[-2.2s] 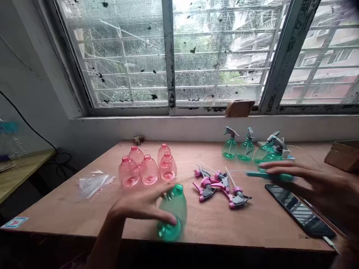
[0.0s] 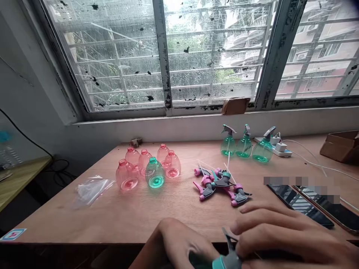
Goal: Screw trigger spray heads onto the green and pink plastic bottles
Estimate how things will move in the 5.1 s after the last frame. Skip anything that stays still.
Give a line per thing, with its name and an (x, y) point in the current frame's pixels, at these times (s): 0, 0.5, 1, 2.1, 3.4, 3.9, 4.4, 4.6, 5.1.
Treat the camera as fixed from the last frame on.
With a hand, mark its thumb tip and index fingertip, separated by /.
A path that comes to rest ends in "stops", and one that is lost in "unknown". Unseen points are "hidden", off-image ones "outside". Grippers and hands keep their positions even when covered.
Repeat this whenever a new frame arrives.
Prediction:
green plastic bottle: (198, 212) (194, 243) (141, 186) (144, 177) stops
green plastic bottle: (262, 152) (262, 152) (262, 152) (263, 152) (144, 240) (128, 189) (125, 180) stops
green plastic bottle: (228, 146) (228, 146) (228, 146) (228, 146) (228, 146) (228, 146) (226, 147) (227, 151) (202, 192)
teal and grey trigger spray head: (224, 181) (223, 188) (237, 198) stops
teal and grey trigger spray head: (269, 134) (269, 134) (269, 134) (270, 134) hidden (219, 181) (221, 186) (221, 186) hidden
teal and grey trigger spray head: (228, 130) (228, 130) (228, 130) (228, 130) (228, 130) (228, 130) (226, 129) (224, 132) (233, 170)

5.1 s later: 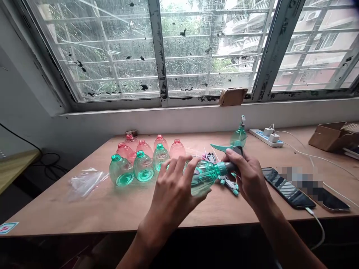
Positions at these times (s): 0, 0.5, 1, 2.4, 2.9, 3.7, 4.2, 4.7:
green plastic bottle: (201, 178) (201, 232) (165, 175) (162, 142) stops
green plastic bottle: (238, 138) (238, 138) (238, 138) (200, 165) (181, 169) (157, 175) (162, 160) (162, 160)
teal and grey trigger spray head: (231, 157) (250, 217) (235, 158) hidden (215, 170) hidden hidden hidden
teal and grey trigger spray head: (243, 121) (243, 121) (243, 121) (228, 143) (223, 152) (218, 160) (216, 168) (214, 170)
left hand: (207, 188)/(201, 160) (213, 266)/(216, 213) (173, 176)/(172, 161) (209, 182)/(199, 151) unknown
right hand: (228, 149)/(227, 163) (249, 219)/(236, 210) (237, 161)/(228, 157) (218, 142)/(222, 148) unknown

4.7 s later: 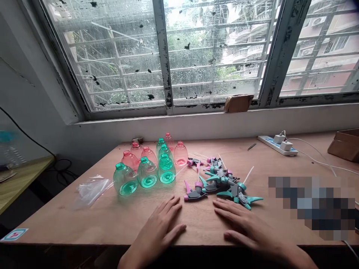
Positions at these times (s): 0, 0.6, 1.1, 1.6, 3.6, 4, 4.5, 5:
green plastic bottle: (166, 170) (166, 170) (166, 170) (168, 170) (174, 196) (180, 202) (201, 209) (205, 210)
teal and grey trigger spray head: (221, 181) (221, 181) (221, 181) (221, 181) hidden (267, 190) (244, 199) (248, 202)
left hand: (183, 227)/(186, 206) (182, 227)/(186, 211) (175, 204)/(174, 186) (175, 168)/(166, 150) (181, 208)/(167, 188) (183, 215)/(176, 186) (199, 228)/(194, 191) (204, 238)/(191, 187)

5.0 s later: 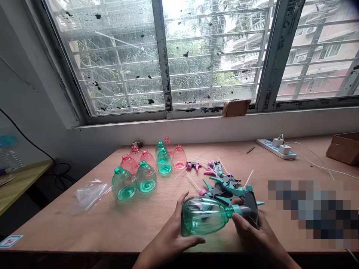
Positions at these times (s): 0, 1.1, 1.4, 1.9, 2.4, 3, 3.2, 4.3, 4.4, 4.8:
green plastic bottle: (204, 216) (207, 219) (208, 219) (207, 221) (207, 222) (208, 223) stops
left hand: (203, 245)/(190, 192) (204, 243)/(192, 197) (204, 241)/(192, 195) (199, 234)/(191, 196) (198, 232)/(193, 197) (196, 230)/(193, 199) (201, 237)/(192, 197) (194, 240)/(192, 200) (194, 238)/(193, 201) (199, 259)/(194, 201)

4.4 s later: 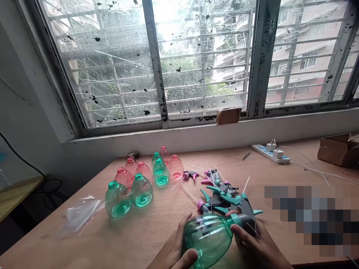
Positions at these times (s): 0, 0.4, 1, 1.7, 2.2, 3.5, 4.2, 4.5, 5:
left hand: (194, 256)/(192, 214) outside/(193, 214) outside/(190, 212) (194, 262)/(192, 212) outside/(190, 210) outside/(190, 210) outside/(190, 211) outside/(190, 212) outside/(189, 211)

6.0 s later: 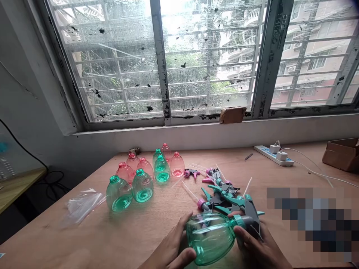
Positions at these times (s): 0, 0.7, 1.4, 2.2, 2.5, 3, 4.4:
left hand: (195, 255)/(194, 213) (194, 252)/(198, 215) (195, 258)/(192, 212) outside/(189, 207) (193, 248)/(190, 210) outside/(192, 210) outside/(186, 205)

